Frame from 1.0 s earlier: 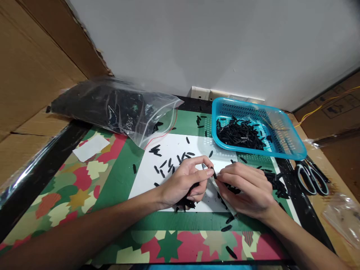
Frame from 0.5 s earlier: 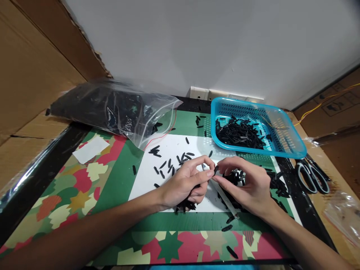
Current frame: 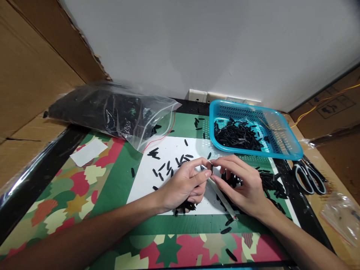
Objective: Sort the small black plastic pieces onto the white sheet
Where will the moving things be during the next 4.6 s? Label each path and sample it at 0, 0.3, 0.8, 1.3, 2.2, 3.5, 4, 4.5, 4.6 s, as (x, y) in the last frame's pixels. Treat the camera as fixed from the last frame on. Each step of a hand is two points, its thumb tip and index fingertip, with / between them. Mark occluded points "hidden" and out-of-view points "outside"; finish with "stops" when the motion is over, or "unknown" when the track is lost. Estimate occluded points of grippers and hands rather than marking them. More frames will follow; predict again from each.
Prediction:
handful of black plastic pieces: (186, 205) (186, 204) (186, 203) (186, 203) (186, 218) (188, 204) (187, 199) (189, 197) (189, 194)
small black plastic piece: hidden hidden hidden hidden hidden hidden (208, 178) (213, 171) (213, 171)
left hand: (212, 169)/(210, 173) (212, 167)/(212, 171) (211, 167)/(210, 173) (211, 168)/(212, 172) (219, 191)/(207, 196) (202, 161)/(212, 174) (206, 166)/(207, 179) (209, 171)/(204, 181) (209, 169)/(204, 179)
right hand: (215, 177)/(211, 165) (218, 176)/(212, 165) (216, 177)/(210, 165) (216, 177)/(210, 165) (206, 174)/(197, 155) (197, 198)/(196, 201) (217, 178)/(215, 182) (219, 174)/(217, 171) (220, 173)/(218, 172)

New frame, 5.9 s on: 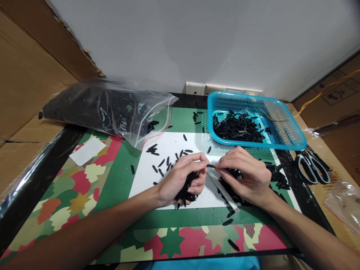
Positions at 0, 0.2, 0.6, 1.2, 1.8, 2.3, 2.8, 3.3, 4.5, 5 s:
handful of black plastic pieces: (188, 188) (188, 189) (188, 189) (176, 187) (179, 189) (186, 192) (187, 190) (188, 189) (187, 191) (185, 187)
small black plastic piece: hidden hidden hidden hidden (194, 222) (209, 171) (209, 168) (209, 167) hidden hidden
left hand: (208, 161)/(204, 171) (208, 162)/(203, 170) (207, 163)/(203, 171) (187, 159)/(188, 163) (195, 160)/(194, 167) (205, 164)/(201, 177) (206, 163)/(200, 176) (205, 163)/(201, 176) (206, 164)/(200, 179) (201, 158)/(196, 173)
right hand: (219, 170)/(216, 171) (219, 170)/(217, 169) (222, 167)/(219, 166) (199, 220)/(189, 211) (201, 244)/(195, 235) (215, 175)/(211, 173) (215, 172)/(213, 169) (216, 172)/(214, 170) (232, 154)/(229, 155) (199, 213)/(190, 205)

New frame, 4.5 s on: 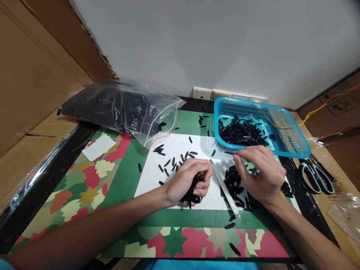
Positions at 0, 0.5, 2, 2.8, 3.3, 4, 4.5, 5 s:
handful of black plastic pieces: (193, 191) (190, 186) (193, 190) (193, 189) (194, 188) (193, 185) stops
small black plastic piece: hidden hidden (215, 169) (214, 168) (215, 168) (253, 138) hidden hidden
left hand: (212, 165)/(205, 179) (207, 159)/(202, 173) (213, 165)/(206, 176) (213, 163)/(205, 179) (214, 161)/(204, 181) (208, 157)/(203, 173) (204, 154)/(201, 171) (204, 153)/(202, 169)
right hand: (237, 157)/(234, 157) (203, 212)/(195, 204) (221, 174)/(217, 171) (221, 171)/(218, 172) (223, 171)/(218, 172) (248, 145)/(249, 140) (204, 195)/(204, 194) (209, 196)/(205, 191)

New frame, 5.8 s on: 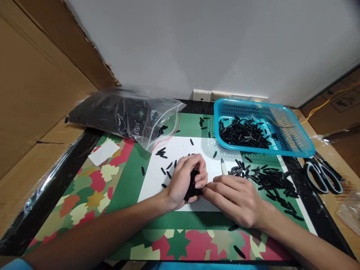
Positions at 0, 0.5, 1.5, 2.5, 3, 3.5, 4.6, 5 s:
small black plastic piece: (201, 190) (215, 183) (216, 173) (246, 137) hidden hidden hidden hidden
small black plastic piece: hidden hidden hidden hidden hidden (209, 187) (218, 170) (219, 167)
left hand: (203, 153)/(202, 169) (211, 161)/(206, 177) (215, 167)/(209, 179) (207, 157)/(208, 176) (196, 148)/(207, 173) (206, 155)/(209, 177) (216, 167)/(209, 181) (215, 166)/(209, 180)
right hand: (212, 198)/(204, 193) (233, 194)/(219, 189) (226, 176)/(220, 176) (246, 145)/(246, 140) (207, 208)/(198, 203) (218, 187)/(213, 188) (225, 171)/(222, 171) (231, 166)/(225, 169)

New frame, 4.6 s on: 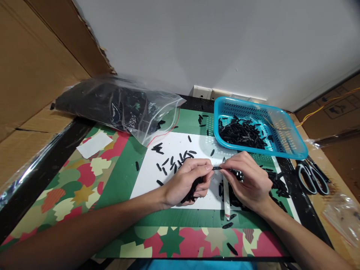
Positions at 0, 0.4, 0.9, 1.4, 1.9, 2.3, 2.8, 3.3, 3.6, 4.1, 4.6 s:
handful of black plastic pieces: (192, 191) (192, 190) (183, 182) (183, 180) (191, 191) stops
small black plastic piece: hidden hidden hidden (205, 189) (213, 177) (214, 175) stops
left hand: (215, 165)/(207, 179) (214, 164)/(207, 178) (195, 158)/(188, 168) (197, 158)/(186, 168) (212, 169)/(203, 182) stops
right hand: (223, 169)/(221, 169) (229, 165)/(223, 167) (218, 176)/(221, 174) (212, 192)/(210, 195) (221, 181)/(218, 186) (222, 177)/(219, 179) (220, 178)/(217, 179) (220, 178)/(220, 184) (220, 178)/(219, 183) (220, 178)/(219, 183) (221, 177)/(219, 179)

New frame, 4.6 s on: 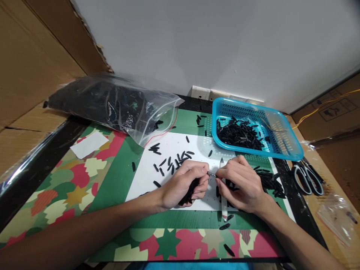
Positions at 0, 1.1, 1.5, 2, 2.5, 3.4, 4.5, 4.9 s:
handful of black plastic pieces: (189, 193) (189, 188) (189, 189) (188, 192) (189, 192) (189, 190) (181, 185) (179, 183)
small black plastic piece: hidden hidden (199, 194) (211, 175) (212, 173) (217, 169) hidden hidden
left hand: (211, 168)/(201, 182) (202, 156)/(201, 178) (205, 160)/(202, 180) (212, 168)/(204, 182) (211, 167)/(204, 179) (210, 166)/(205, 178) (195, 152)/(195, 164) (195, 151)/(194, 162)
right hand: (219, 178)/(217, 181) (200, 211)/(191, 205) (216, 199)/(201, 198) (220, 179)/(215, 180) (220, 174)/(217, 175) (224, 172)/(220, 171) (193, 224)/(190, 216) (214, 219)/(201, 216)

